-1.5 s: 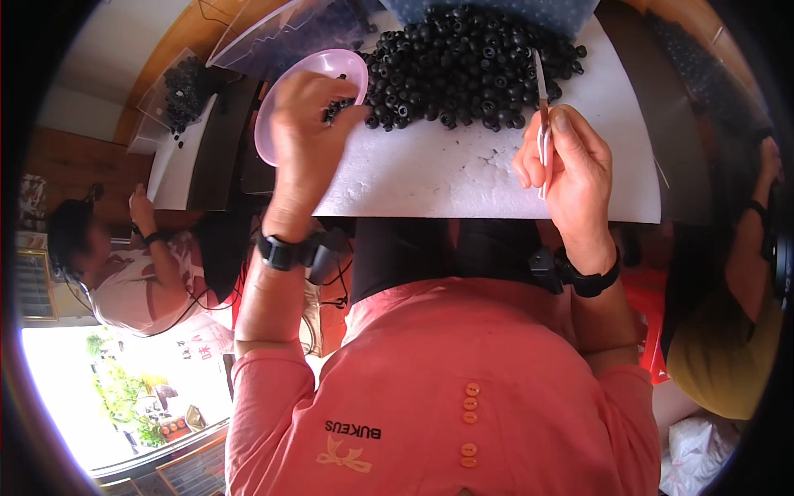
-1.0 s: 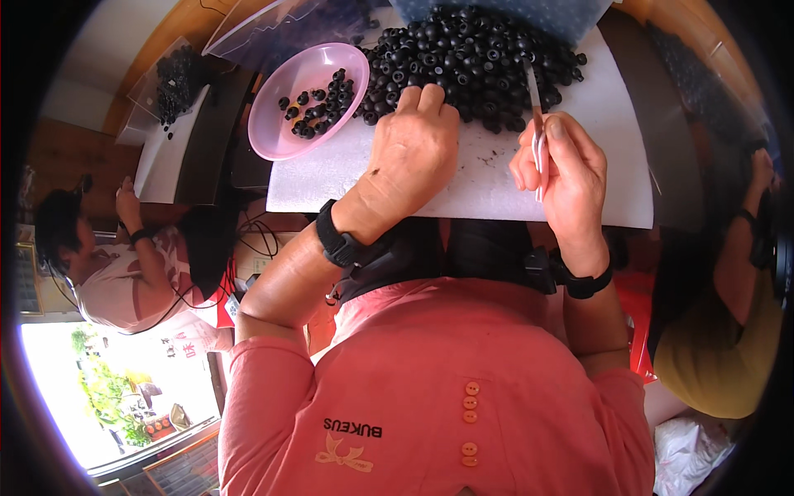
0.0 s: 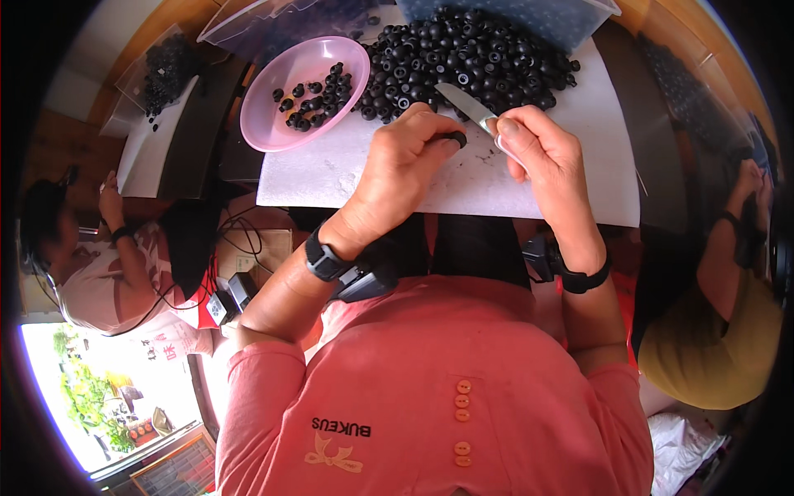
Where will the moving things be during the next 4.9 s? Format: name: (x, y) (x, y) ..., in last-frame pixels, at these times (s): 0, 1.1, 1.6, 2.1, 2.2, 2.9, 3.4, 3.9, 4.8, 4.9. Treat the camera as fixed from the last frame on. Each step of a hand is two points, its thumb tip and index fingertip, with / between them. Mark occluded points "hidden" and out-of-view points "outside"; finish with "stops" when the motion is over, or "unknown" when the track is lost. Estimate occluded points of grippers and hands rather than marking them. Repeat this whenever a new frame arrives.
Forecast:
small knife with pink-white handle: (489, 122) (472, 134) (466, 140) (461, 163) (461, 175) (470, 139) (466, 147) (496, 124) (487, 130) (479, 136)
small black plastic cap: (459, 139) (464, 146) (461, 154) (456, 148) (451, 143) (459, 151) (456, 157) (456, 143) (463, 146) (463, 143)
left hand: (449, 143)/(457, 133) (451, 139)/(465, 148) (447, 141)/(464, 153) (440, 137)/(459, 153) (438, 134)/(455, 148) (442, 133)/(469, 147) (440, 141)/(462, 154) (440, 127)/(461, 146) (453, 144)/(463, 142) (452, 144)/(462, 139)
right hand: (502, 123)/(497, 135) (485, 131)/(481, 138) (482, 140)/(480, 142) (474, 160)/(479, 159) (480, 162)/(484, 161) (484, 137)/(482, 142) (481, 148)/(482, 148) (496, 144)/(504, 134) (495, 148)/(504, 129) (489, 156)/(493, 136)

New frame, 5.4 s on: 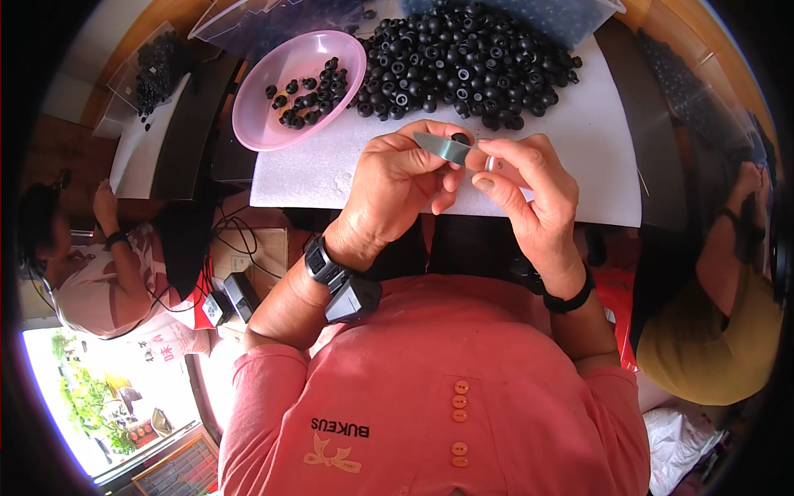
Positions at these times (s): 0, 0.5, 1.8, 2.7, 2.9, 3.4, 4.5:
small knife with pink-white handle: (471, 157) (471, 158) (564, 106) (549, 113) (553, 115) (552, 117) (467, 118)
small black plastic cap: (459, 140) (458, 141) (310, 82) hidden hidden hidden hidden
left hand: (442, 145)/(460, 136) (439, 142)/(459, 141) (309, 96)/(313, 81) (457, 130)/(462, 113) (454, 141)/(458, 117) (464, 134)/(469, 116) (444, 127)/(454, 130)
right hand: (478, 173)/(489, 147) (478, 171)/(488, 145) (564, 125)/(561, 104) (551, 136)/(559, 115) (551, 137)/(560, 117) (554, 130)/(553, 120) (476, 123)/(482, 136)

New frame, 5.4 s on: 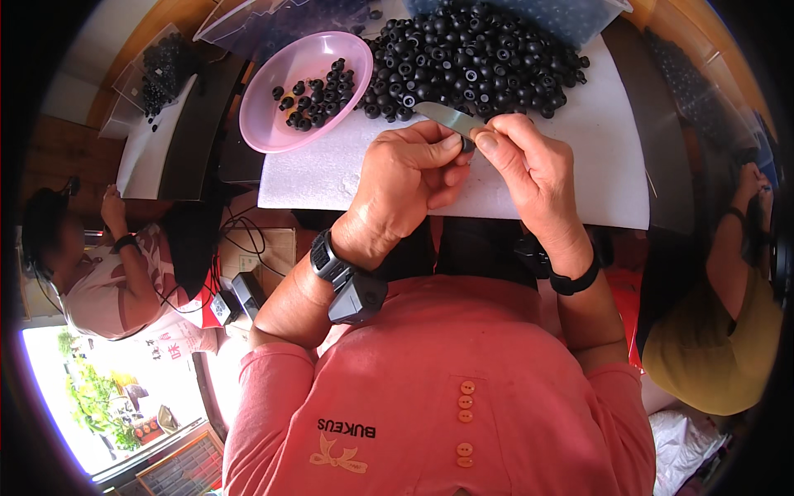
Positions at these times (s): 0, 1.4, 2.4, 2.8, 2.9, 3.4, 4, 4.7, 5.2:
small knife with pink-white handle: (471, 128) (482, 138) (545, 107) (535, 111) (535, 111) (527, 109) (485, 142) (466, 142) (468, 143)
small black plastic cap: hidden hidden hidden (483, 122) (483, 125) (473, 125) (459, 125) (460, 128) (463, 131)
left hand: (455, 131)/(464, 143) (440, 127)/(464, 133) (477, 132)/(481, 113) (472, 129)/(485, 116) (470, 132)/(484, 117) (452, 157)/(460, 148) (446, 125)/(467, 122) stops
right hand: (483, 133)/(488, 138) (501, 151)/(491, 131) (557, 130)/(545, 113) (547, 131)/(541, 111) (546, 131)/(540, 110) (543, 130)/(535, 113) (502, 154)/(503, 136) (478, 152)/(482, 131) (478, 154)/(485, 132)

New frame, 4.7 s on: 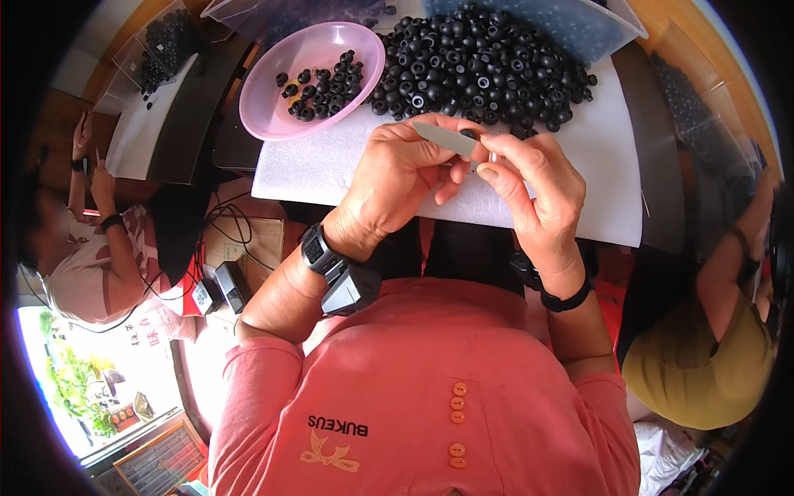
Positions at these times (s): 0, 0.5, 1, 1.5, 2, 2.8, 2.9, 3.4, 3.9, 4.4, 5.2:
small knife with pink-white handle: (475, 150) (477, 151) (474, 153) (516, 138) (480, 159) (584, 130) (593, 131) (583, 139) (577, 135) (576, 136) (515, 169)
small black plastic cap: hidden hidden hidden hidden hidden hidden hidden (500, 146) (525, 183) (502, 170) (493, 145)
left hand: (450, 136)/(475, 130) (454, 136)/(477, 135) (459, 142)/(476, 138) (466, 141)/(486, 145) (464, 147)/(484, 145) (366, 89)/(373, 65) (439, 110)/(452, 89) (482, 145)/(504, 134) (509, 192)/(530, 173) (493, 177)/(513, 164) (481, 142)/(500, 135)
right hand: (485, 161)/(493, 142) (486, 163)/(496, 143) (487, 165)/(493, 140) (522, 151)/(522, 133) (490, 171)/(500, 150) (589, 153)/(589, 133) (594, 156)/(594, 136) (583, 161)/(590, 139) (576, 156)/(582, 138) (577, 158)/(583, 140) (522, 182)/(535, 161)

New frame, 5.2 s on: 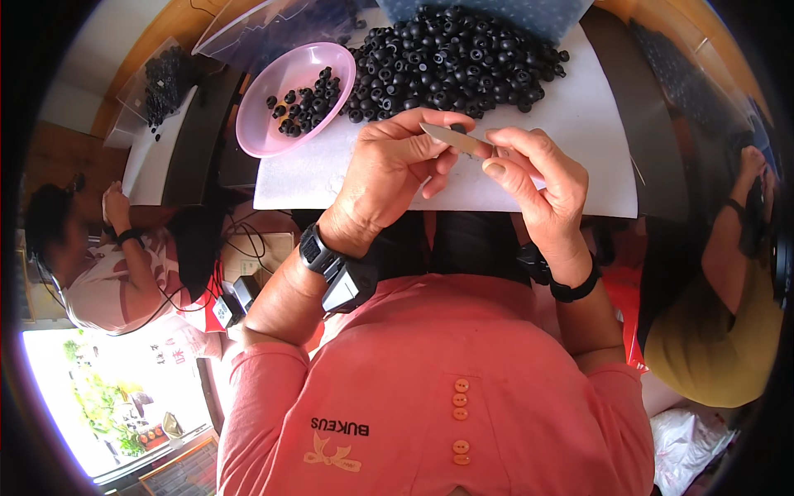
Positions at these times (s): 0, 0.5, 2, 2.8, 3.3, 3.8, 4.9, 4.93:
small knife with pink-white handle: (479, 148) (453, 146) (452, 149) (452, 152) (487, 123) (455, 154) (505, 112) (505, 112)
small black plastic cap: (458, 130) (449, 132) (449, 136) (450, 140) (456, 150) (453, 142) hidden hidden
left hand: (443, 128)/(464, 120) (431, 135)/(453, 125) (430, 137)/(454, 137) (430, 145)/(451, 141) (439, 143)/(459, 143) (434, 147)/(455, 143) (371, 120)/(367, 103) (393, 128)/(388, 113)
right hand: (489, 160)/(497, 137) (463, 156)/(470, 133) (464, 157)/(470, 137) (462, 161)/(469, 141) (491, 136)/(497, 122) (461, 166)/(471, 143) (514, 130)/(517, 112) (515, 131)/(517, 112)

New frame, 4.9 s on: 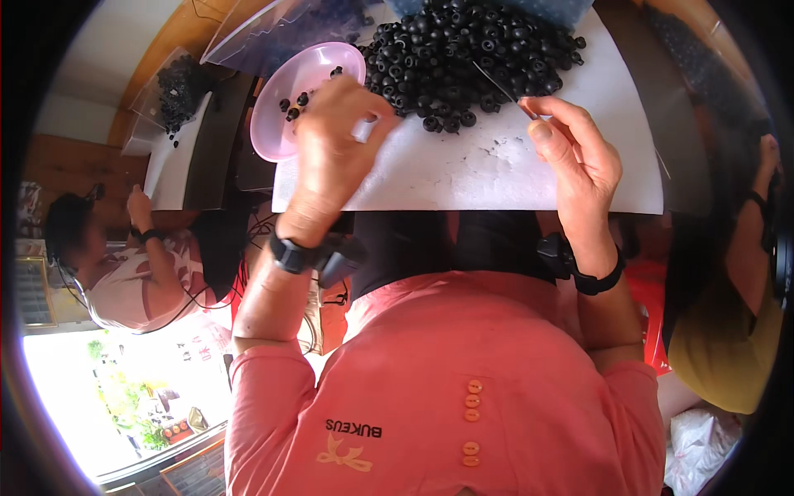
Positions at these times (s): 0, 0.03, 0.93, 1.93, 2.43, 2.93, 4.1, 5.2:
small knife with pink-white handle: (519, 104) (518, 105) (500, 112) (467, 146) (462, 149) (495, 107) (506, 113) (469, 147)
left hand: (383, 118)/(377, 102) (406, 126)/(398, 111) (422, 123)/(424, 105) (442, 133)/(462, 133) (445, 141)/(463, 137) (446, 138)/(471, 139) (444, 124)/(444, 111) (429, 133)/(440, 124)
right hand: (529, 124)/(531, 104) (530, 124)/(532, 104) (512, 128)/(515, 110) (477, 154)/(483, 135) (475, 157)/(475, 131) (512, 129)/(509, 105) (515, 133)/(520, 107) (479, 152)/(481, 133)

